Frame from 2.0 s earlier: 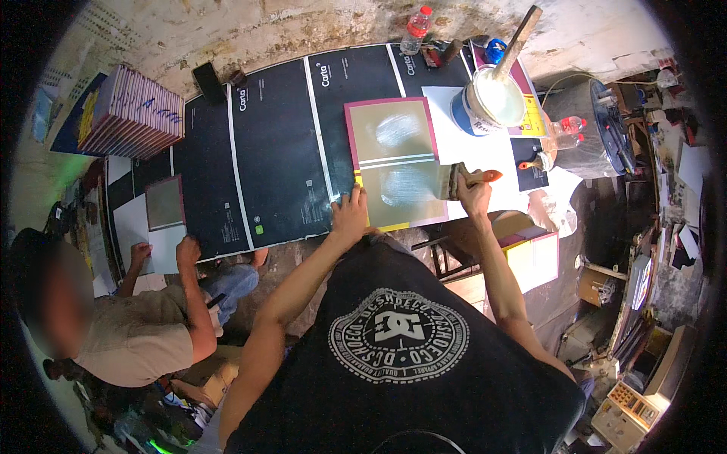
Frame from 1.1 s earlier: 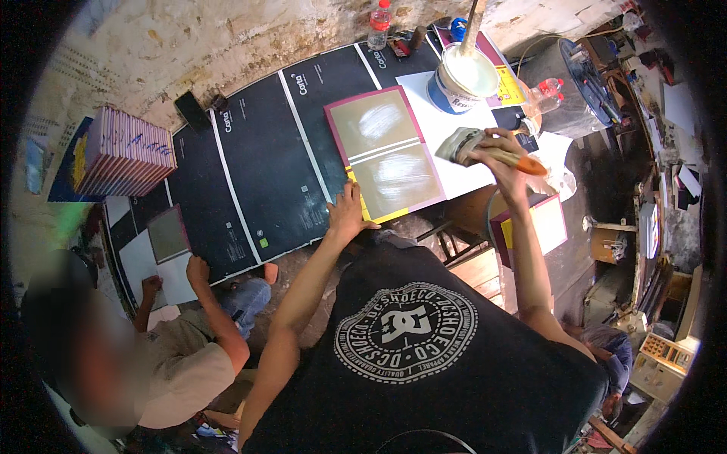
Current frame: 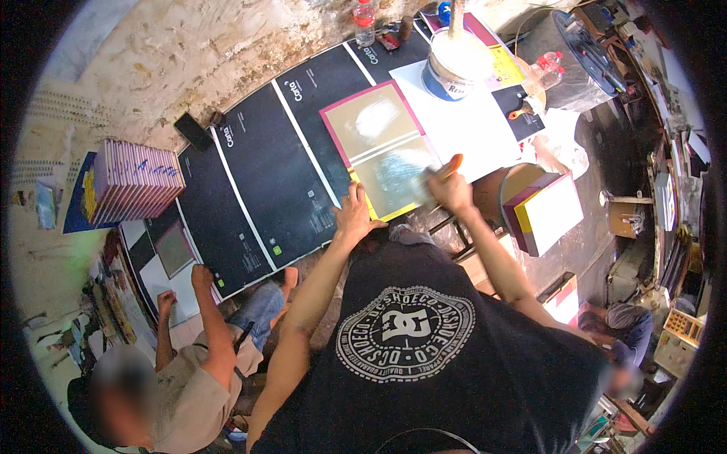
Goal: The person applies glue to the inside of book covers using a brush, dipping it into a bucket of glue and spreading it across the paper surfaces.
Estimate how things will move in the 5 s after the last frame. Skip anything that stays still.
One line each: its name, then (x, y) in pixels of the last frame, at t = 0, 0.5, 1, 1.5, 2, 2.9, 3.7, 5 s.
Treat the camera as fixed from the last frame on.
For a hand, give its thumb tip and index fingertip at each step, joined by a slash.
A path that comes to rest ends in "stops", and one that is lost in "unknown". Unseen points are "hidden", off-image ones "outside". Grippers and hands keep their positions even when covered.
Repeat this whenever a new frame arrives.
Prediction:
wide glue brush with orange-tipped handle: (441, 177) (421, 140) (380, 130) (415, 133) (438, 125) (418, 186) (419, 138) (362, 62)
right hand: (429, 172)/(441, 180) (410, 149)/(417, 142) (377, 133)/(380, 131) (408, 138)/(414, 136) (429, 124)/(435, 125) (406, 186)/(416, 184) (414, 143)/(422, 138) (363, 72)/(364, 63)

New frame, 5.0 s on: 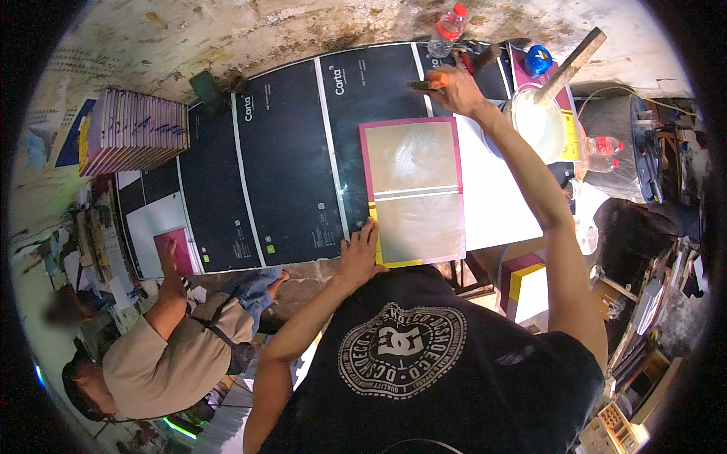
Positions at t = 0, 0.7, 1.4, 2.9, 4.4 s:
wide glue brush with orange-tipped handle: (429, 84) (383, 97) (473, 125) (523, 256) (357, 248)
left hand: (384, 271)/(375, 224) (386, 268)/(379, 223) (393, 266)/(387, 219) (399, 188)/(385, 176) (460, 132)/(449, 119)
right hand: (426, 96)/(430, 86) (380, 109)/(381, 96) (473, 128)/(470, 121) (514, 253)/(517, 247) (367, 245)/(355, 227)

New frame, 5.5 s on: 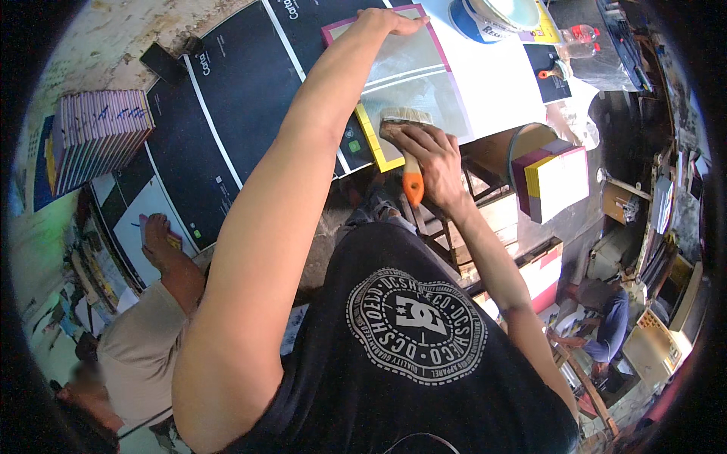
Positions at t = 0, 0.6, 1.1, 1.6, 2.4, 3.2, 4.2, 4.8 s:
wide glue brush with orange-tipped handle: (409, 145) (396, 192) (409, 190) (453, 173) (481, 141) (514, 67) (328, 20) (301, 24)
right hand: (407, 163)/(392, 144) (404, 185)/(383, 167) (414, 185)/(394, 168) (457, 171)/(436, 158) (490, 147)/(477, 140) (506, 68)/(508, 60) (331, 30)/(331, 19) (318, 37)/(325, 21)

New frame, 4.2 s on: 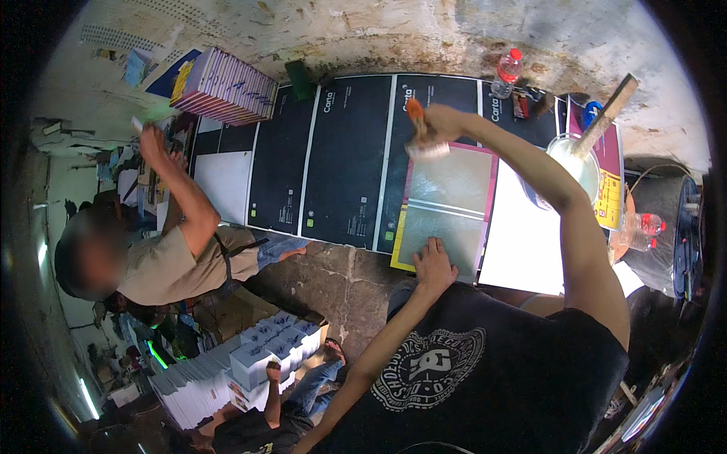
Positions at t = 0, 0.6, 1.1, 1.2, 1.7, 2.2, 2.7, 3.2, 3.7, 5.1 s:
wide glue brush with orange-tipped handle: (423, 132) (401, 126) (410, 139) (426, 142) (468, 131) (513, 156) (481, 194) (527, 274) (477, 272) (632, 242)
book cover with maroon and yellow edges: (445, 210) (445, 210) (445, 210) (445, 210) (445, 210) (445, 210) (445, 210) (445, 210) (445, 206) (308, 208)
left hand: (454, 268)/(436, 240) (453, 269)/(436, 241) (453, 268)/(436, 241) (453, 267)/(437, 241) (451, 269)/(435, 241) (436, 253)/(422, 224) (418, 252)/(411, 216) (418, 248)/(411, 215) (407, 186)/(401, 182) (320, 190)/(310, 183)
right hand: (418, 143)/(427, 131) (406, 143)/(419, 132) (405, 142)/(417, 132) (417, 140)/(430, 131) (464, 134)/(472, 131) (501, 153)/(513, 148) (469, 190)/(473, 198) (526, 265)/(528, 270) (472, 266)/(477, 271) (641, 265)/(639, 249)

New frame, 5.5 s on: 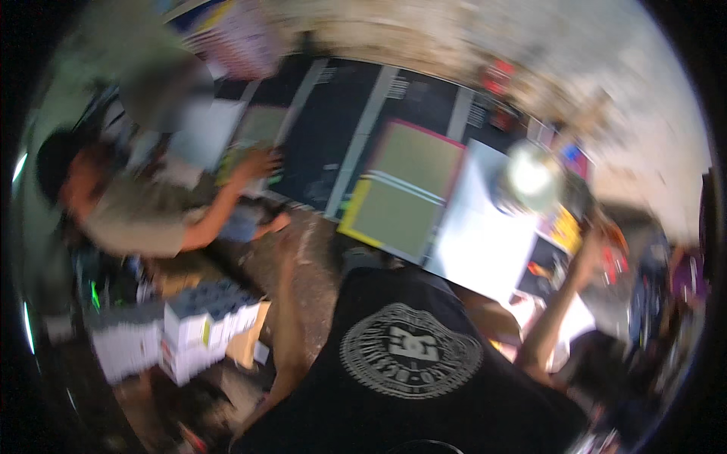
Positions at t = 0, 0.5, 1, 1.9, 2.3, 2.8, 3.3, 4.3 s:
wide glue brush with orange-tipped handle: (588, 218) (542, 168) (535, 171) (469, 130) (465, 153) (419, 157) (413, 199) (436, 246)
left hand: (295, 242)/(290, 231) (299, 298)/(297, 297) (304, 294)/(305, 291) (372, 216)/(372, 185) (358, 235)/(360, 203) (353, 246)/(359, 203) (352, 245)/(358, 202) (350, 239)/(356, 197)
right hand: (590, 218)/(594, 215) (543, 167)/(546, 172) (537, 156)/(540, 163) (458, 130)/(462, 118) (462, 146)/(468, 147) (423, 159)/(422, 146) (403, 199)/(411, 192) (427, 236)/(435, 244)

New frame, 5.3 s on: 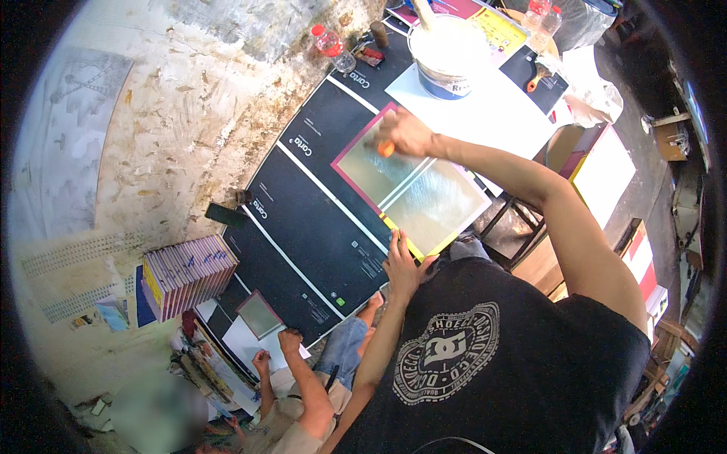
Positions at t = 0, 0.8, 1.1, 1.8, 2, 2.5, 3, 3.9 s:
wide glue brush with orange-tipped handle: (386, 138) (390, 93) (407, 101) (434, 161) (479, 149) (500, 182) (520, 180) (513, 147)
right hand: (387, 147)/(371, 145) (379, 99)/(386, 93) (400, 111)/(409, 105) (428, 165)/(429, 159) (467, 147)/(470, 146) (489, 180)/(491, 173) (507, 178)/(513, 174) (501, 145)/(505, 148)

